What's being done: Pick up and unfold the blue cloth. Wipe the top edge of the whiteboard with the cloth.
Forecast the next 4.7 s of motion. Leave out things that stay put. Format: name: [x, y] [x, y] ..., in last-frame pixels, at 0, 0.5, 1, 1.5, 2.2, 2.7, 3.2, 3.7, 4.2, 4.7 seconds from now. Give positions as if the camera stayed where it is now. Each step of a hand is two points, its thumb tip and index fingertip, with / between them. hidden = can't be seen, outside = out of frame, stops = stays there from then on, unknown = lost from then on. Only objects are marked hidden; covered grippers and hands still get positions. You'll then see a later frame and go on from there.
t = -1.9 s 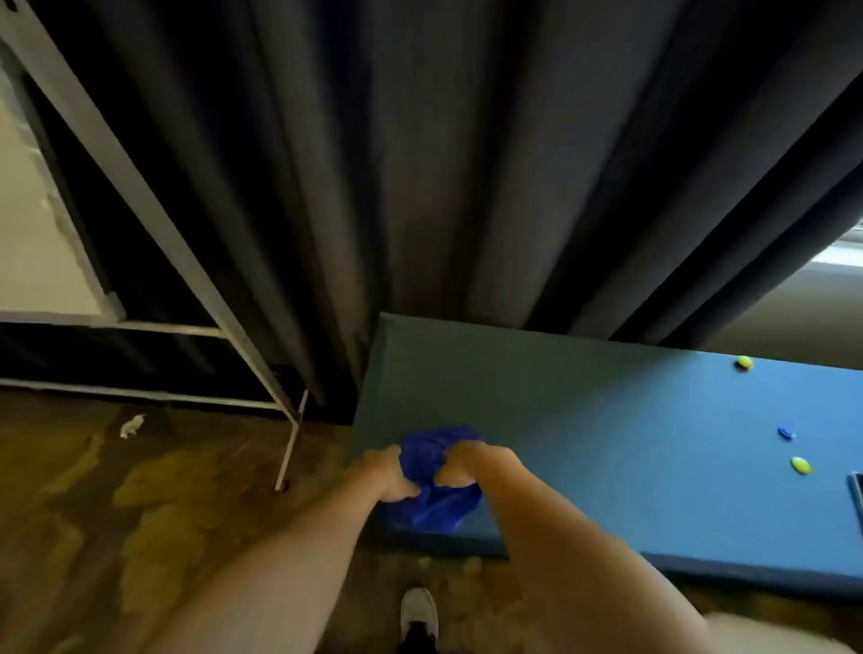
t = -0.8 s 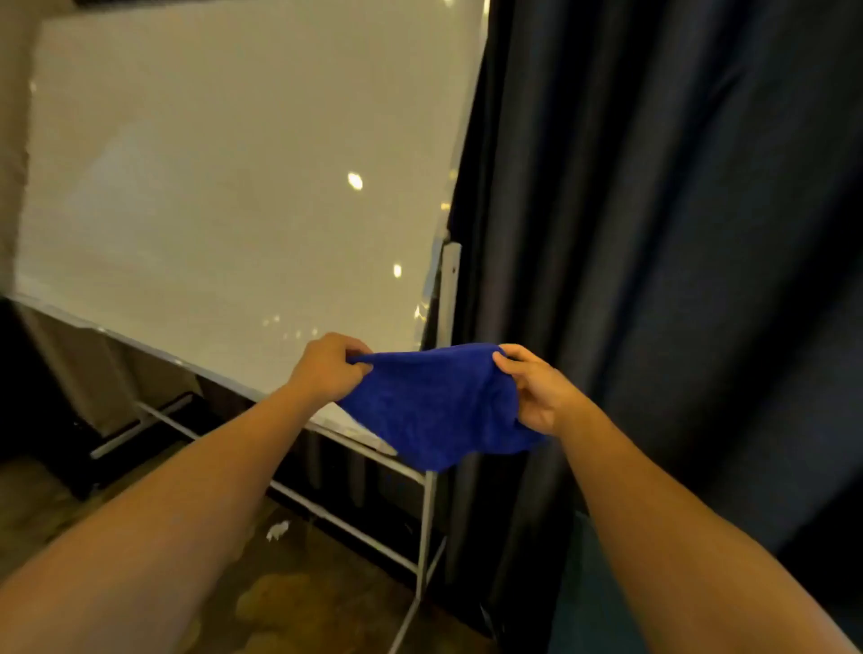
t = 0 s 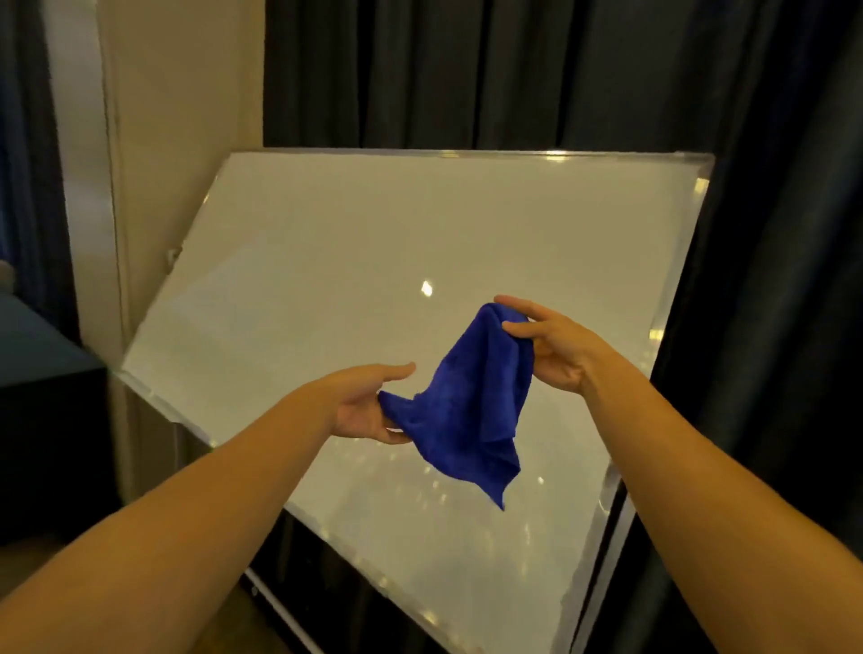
blue cloth: [472, 402] [416, 291] [381, 247] [416, 199] [478, 133] [492, 136] [476, 149] [499, 151] [498, 159] [500, 159]
left hand: [422, 376]/[414, 390] [352, 274]/[358, 273] [346, 196]/[346, 192] [374, 161]/[374, 162] [463, 137]/[468, 127] [470, 118]/[469, 128] [473, 131]/[459, 146] [450, 144]/[444, 165] [461, 169]/[459, 154] [480, 182]/[468, 146]
right hand: [499, 330]/[491, 304] [478, 238]/[460, 229] [425, 219]/[453, 198] [474, 171]/[476, 169] [492, 112]/[483, 102] [509, 122]/[514, 122] [475, 145]/[476, 154] [471, 171]/[500, 139] [472, 176]/[490, 146] [470, 181]/[486, 153]

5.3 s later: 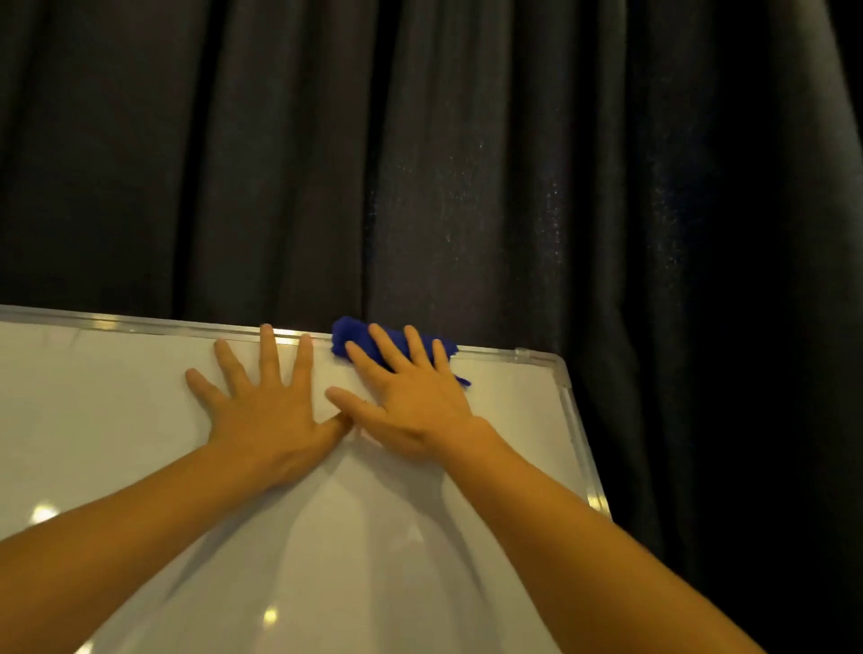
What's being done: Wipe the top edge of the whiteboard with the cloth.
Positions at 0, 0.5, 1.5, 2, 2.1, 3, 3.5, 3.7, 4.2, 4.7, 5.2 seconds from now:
blue cloth: [391, 347] [446, 343] [560, 334] [561, 358] [550, 358] outside outside outside outside outside outside
left hand: [357, 405]/[302, 334] [440, 419]/[389, 344] [510, 440]/[457, 342] [559, 462]/[516, 367] [549, 462]/[507, 370] [620, 615]/[623, 505] outside/[644, 604] outside/[660, 630] outside/[687, 653] outside outside
right hand: [335, 392]/[352, 337] [414, 380]/[433, 332] [624, 351]/[601, 338] [519, 367]/[542, 325] [532, 368]/[550, 331] outside outside outside outside outside outside

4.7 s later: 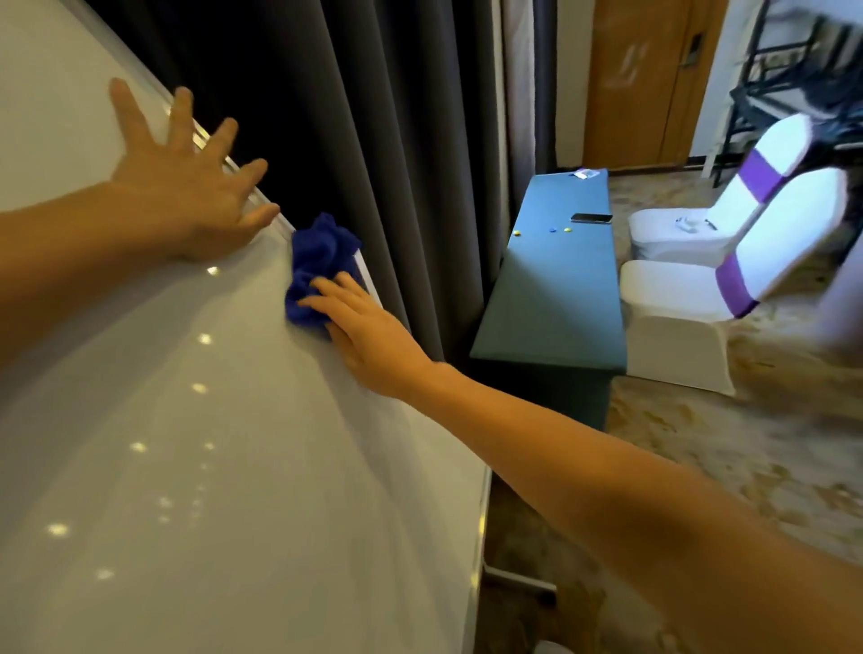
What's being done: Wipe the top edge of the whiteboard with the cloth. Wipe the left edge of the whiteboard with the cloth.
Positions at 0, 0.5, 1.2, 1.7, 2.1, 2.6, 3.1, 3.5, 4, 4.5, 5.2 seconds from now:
blue cloth: [321, 270] [394, 312] [422, 387] [403, 378] [420, 397] [414, 389] [430, 458] [453, 512] [512, 515] [521, 491] [561, 465]
left hand: [281, 208]/[264, 153] [353, 290]/[318, 229] [339, 347]/[333, 286] [346, 391]/[328, 308] [362, 394]/[335, 310] [399, 446]/[381, 364] [382, 468]/[376, 387] [411, 469]/[406, 388] [460, 454]/[446, 387] [545, 519]/[521, 516] [492, 585]/[474, 549]
right hand: [336, 329]/[315, 300] [341, 325]/[342, 295] [385, 374]/[402, 353] [363, 373]/[374, 348] [378, 397]/[395, 361] [379, 409]/[395, 372] [431, 432]/[418, 451] [466, 453]/[428, 475] [507, 443]/[479, 481] [516, 414]/[503, 467] [520, 422]/[521, 460]

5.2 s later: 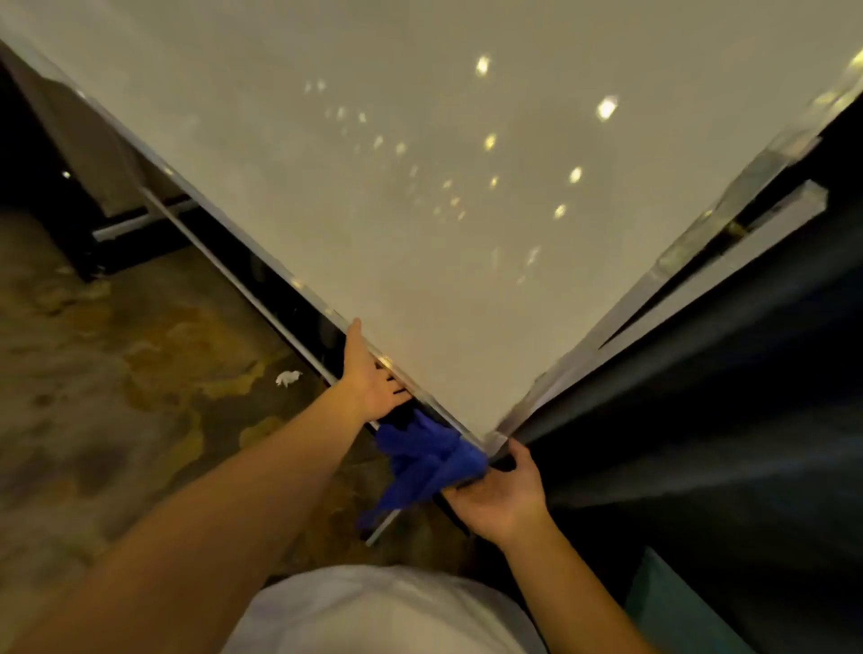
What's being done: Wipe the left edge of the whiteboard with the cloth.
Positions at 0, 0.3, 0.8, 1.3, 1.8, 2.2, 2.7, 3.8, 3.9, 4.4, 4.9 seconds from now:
blue cloth: [426, 461] [463, 425] [368, 382] [312, 310] [364, 350] [353, 331] [362, 346] [185, 197] [193, 195] [171, 189] [111, 124]
left hand: [367, 316]/[404, 350] [329, 352]/[386, 368] [407, 405]/[435, 407] [399, 365]/[412, 363] [430, 340]/[404, 383] [432, 324]/[400, 375] [423, 318]/[395, 371] [301, 224]/[306, 258] [284, 203]/[296, 238] [222, 158]/[228, 176] [167, 109]/[188, 141]
right hand: [490, 430]/[452, 424] [475, 386]/[454, 375] [399, 397]/[386, 397] [353, 325]/[325, 324] [399, 349]/[375, 359] [386, 347]/[357, 341] [392, 342]/[373, 356] [227, 221]/[215, 218] [232, 228]/[221, 223] [189, 192]/[203, 201] [113, 122]/[117, 134]

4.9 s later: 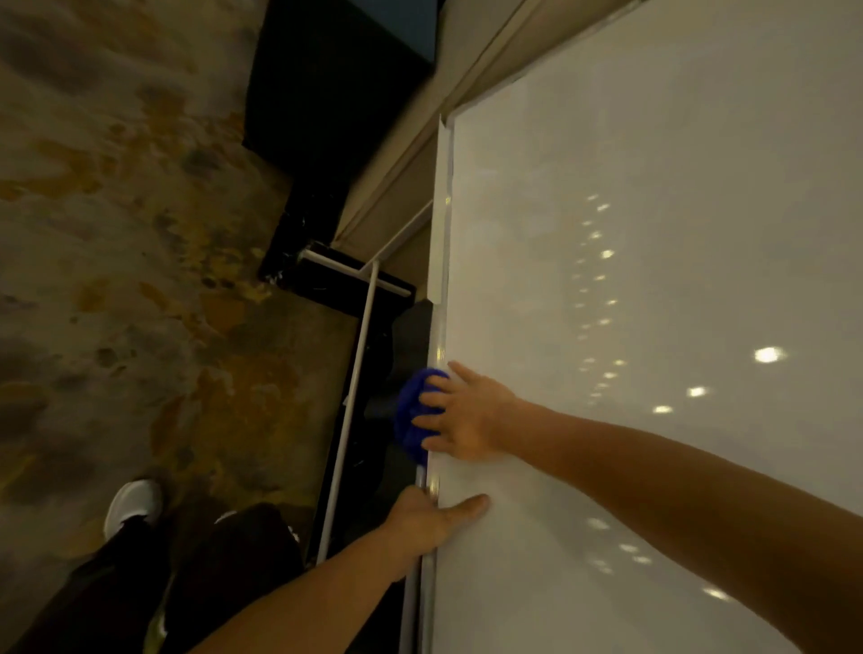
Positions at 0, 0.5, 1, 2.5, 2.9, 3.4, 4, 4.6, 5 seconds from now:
blue cloth: [421, 414] [440, 298] [453, 152] [522, 68] [533, 28] [571, 10] outside outside outside
left hand: [489, 501]/[466, 501] [467, 338]/[448, 339] [463, 199]/[453, 219] [494, 115]/[478, 141] [479, 88]/[465, 120] [504, 71]/[492, 100] [560, 64]/[549, 72] outside outside
right hand: [425, 434]/[414, 413] [457, 313]/[444, 306] [456, 171]/[452, 153] [498, 91]/[513, 70] [501, 59]/[532, 33] [541, 36]/[573, 11] [564, 33]/[602, 8] outside outside

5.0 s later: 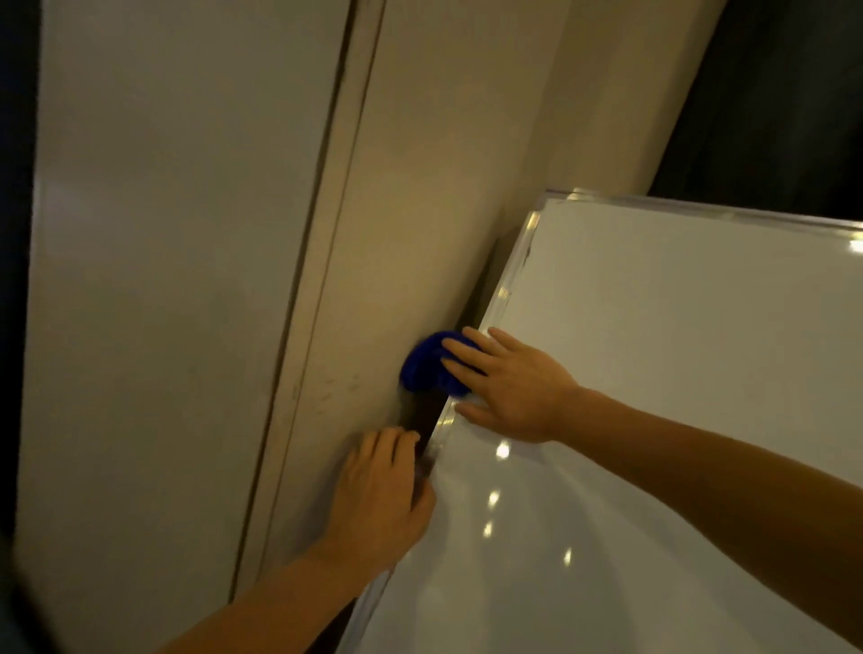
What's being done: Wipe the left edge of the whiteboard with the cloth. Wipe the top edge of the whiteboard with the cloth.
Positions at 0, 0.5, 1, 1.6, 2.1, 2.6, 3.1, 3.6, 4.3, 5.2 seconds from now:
blue cloth: [436, 364] [460, 322] [494, 259] [532, 212] [591, 180] [791, 195] outside outside outside outside
left hand: [435, 477]/[418, 437] [495, 411]/[446, 354] [524, 378]/[483, 317] [561, 347]/[526, 289] [619, 282]/[582, 225] [748, 262]/[697, 207] [778, 294]/[729, 232] outside outside outside
right hand: [456, 405]/[447, 356] [469, 399]/[462, 349] [517, 289]/[507, 260] [523, 283]/[514, 252] [591, 212]/[584, 197] [823, 180]/[834, 217] outside outside outside outside

